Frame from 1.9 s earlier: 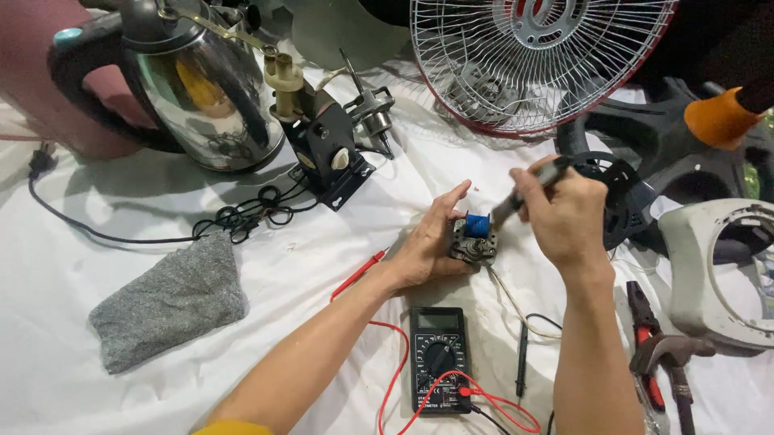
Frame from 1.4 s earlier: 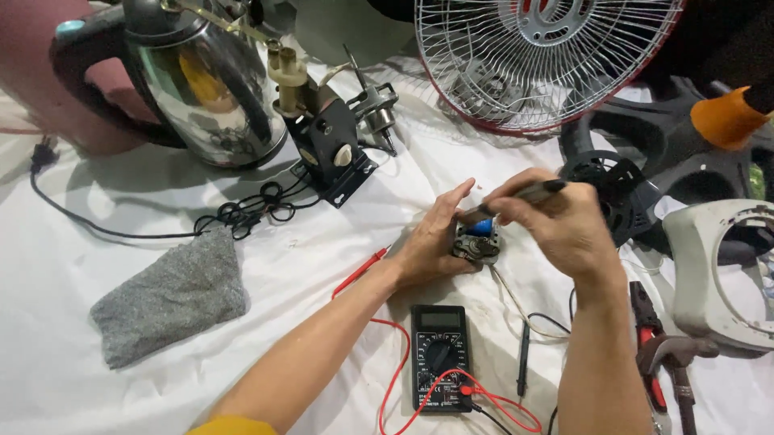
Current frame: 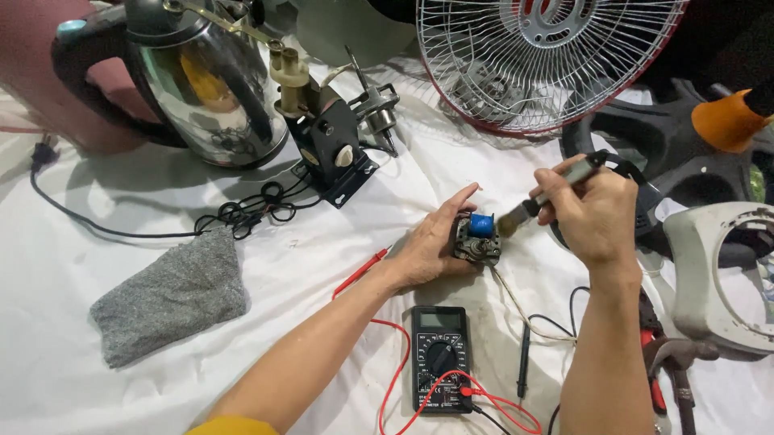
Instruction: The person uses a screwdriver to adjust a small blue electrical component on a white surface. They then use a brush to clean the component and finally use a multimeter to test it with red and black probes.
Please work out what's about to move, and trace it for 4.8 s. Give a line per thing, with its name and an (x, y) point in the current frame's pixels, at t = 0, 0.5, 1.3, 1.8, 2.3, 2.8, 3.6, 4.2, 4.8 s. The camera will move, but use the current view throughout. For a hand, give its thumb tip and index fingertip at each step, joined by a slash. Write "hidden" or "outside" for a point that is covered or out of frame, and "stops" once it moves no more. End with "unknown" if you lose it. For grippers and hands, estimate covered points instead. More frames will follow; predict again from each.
small paintbrush with dark handle: (542, 199) (490, 196) (534, 204) (537, 232) (527, 241) (626, 273) (607, 333) stops
black multimeter probe: (524, 356) (524, 356) (524, 356) (524, 356) (524, 356) (524, 356) (523, 362) (629, 388) (679, 307)
left hand: (480, 271)/(477, 185) (473, 273)/(470, 181) (479, 277)/(477, 180) (473, 276)/(476, 188) (467, 283)/(479, 196) (478, 281)/(480, 200) (465, 265)/(480, 223) (353, 319)/(354, 299) (332, 285)/(360, 272)
right hand: (542, 171)/(539, 192) (474, 177)/(483, 189) (523, 185)/(526, 198) (514, 224)/(519, 239) (499, 261)/(504, 262) (597, 296)/(601, 290) (570, 394)/(523, 368) (638, 396)/(660, 393) (684, 323)/(663, 277)

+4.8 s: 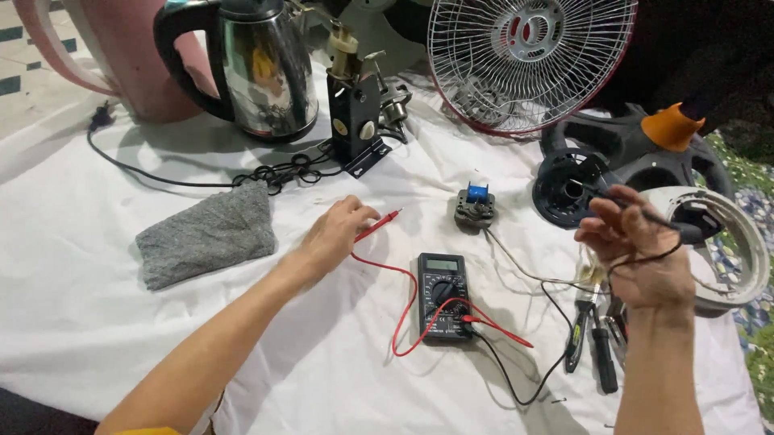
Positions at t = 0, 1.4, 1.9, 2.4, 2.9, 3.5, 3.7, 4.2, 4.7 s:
red multimeter probe: (376, 226) (424, 179) (433, 187) stops
black multimeter probe: (629, 208) (533, 199) (525, 201) stops
left hand: (352, 228)/(377, 219) (427, 172)/(428, 171) (437, 178)/(437, 177) stops
right hand: (631, 211)/(617, 191) (528, 195)/(528, 192) (522, 198)/(523, 195) (523, 195)/(523, 192) (519, 197)/(518, 192) stops

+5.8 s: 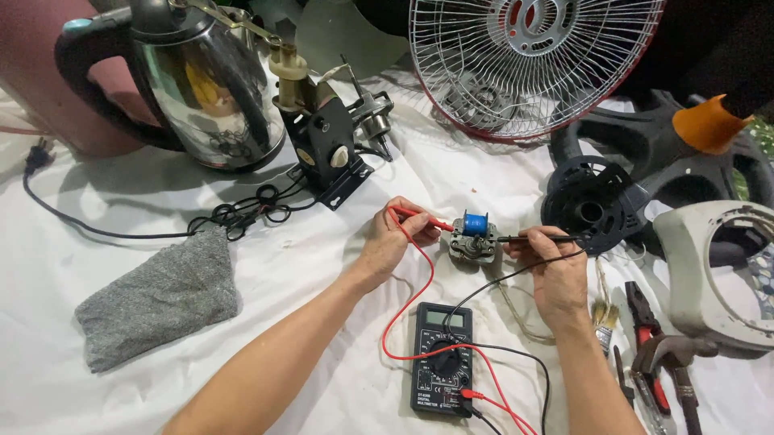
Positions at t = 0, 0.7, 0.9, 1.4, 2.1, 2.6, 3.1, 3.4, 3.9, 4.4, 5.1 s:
left hand: (431, 211)/(430, 215) (439, 219)/(434, 218) (441, 221)/(437, 218) (443, 224)/(438, 220) (444, 222)/(438, 219) (426, 208)/(422, 212) (438, 216)/(433, 212) (438, 215)/(433, 212) (436, 214)/(432, 214) (433, 215)/(429, 216) (443, 220)/(437, 218)
right hand: (531, 232)/(523, 234) (523, 236)/(518, 236) (518, 236)/(515, 235) (514, 239)/(513, 235) (528, 232)/(527, 228) (528, 233)/(527, 230) (521, 232)/(522, 226) (524, 231)/(524, 226) stops

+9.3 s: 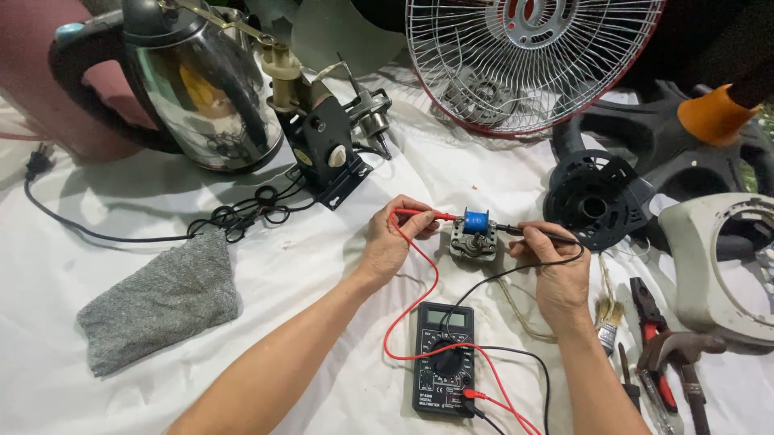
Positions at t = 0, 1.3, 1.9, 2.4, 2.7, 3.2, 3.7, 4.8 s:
red multimeter probe: (427, 214) (428, 222) (433, 222) (427, 222) (427, 222) (427, 224) (429, 228) (434, 233)
left hand: (436, 212)/(432, 210) (436, 215)/(432, 219) (444, 220)/(438, 218) (435, 215)/(431, 219) (434, 215)/(430, 219) (433, 215)/(429, 220) (433, 218)/(429, 224) (445, 227)/(437, 229)
right hand: (523, 230)/(523, 226) (529, 232)/(525, 235) (508, 236)/(508, 233) (533, 229)/(526, 234) (537, 228)/(530, 232) (530, 231)/(524, 239) (524, 233)/(519, 241) (518, 240)/(516, 246)

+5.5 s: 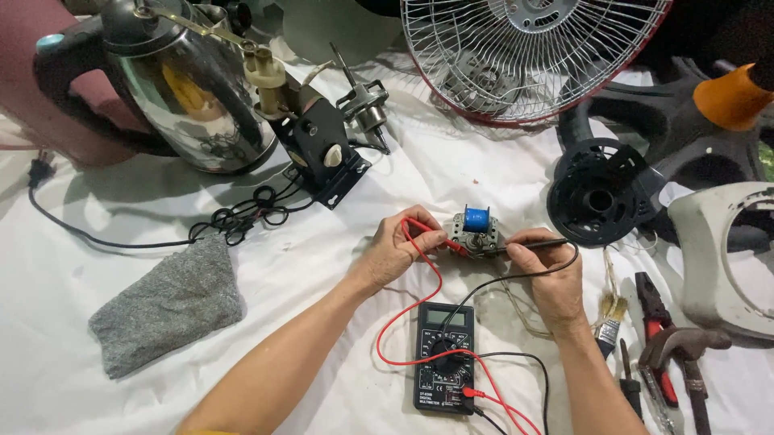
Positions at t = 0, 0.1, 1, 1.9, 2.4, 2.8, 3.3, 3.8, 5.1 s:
red multimeter probe: (437, 236) (438, 236) (420, 218) (428, 219) (426, 213) (425, 212) (426, 212) (427, 214) (425, 221)
black multimeter probe: (527, 247) (528, 247) (541, 238) (537, 236) (536, 235) (535, 232) (539, 232) (533, 234) (538, 239)
left hand: (449, 235)/(442, 231) (451, 235)/(443, 230) (425, 208)/(421, 215) (437, 215)/(431, 215) (433, 210)/(430, 210) (431, 208)/(430, 206) (432, 211)/(431, 207) (431, 211)/(430, 209) (431, 213)/(429, 219)
right hand: (507, 245)/(509, 243) (508, 244)/(510, 242) (534, 232)/(530, 235) (523, 233)/(523, 230) (529, 230)/(523, 226) (528, 232)/(523, 227) (534, 230)/(529, 224) (528, 233)/(524, 228) (541, 229)/(526, 237)

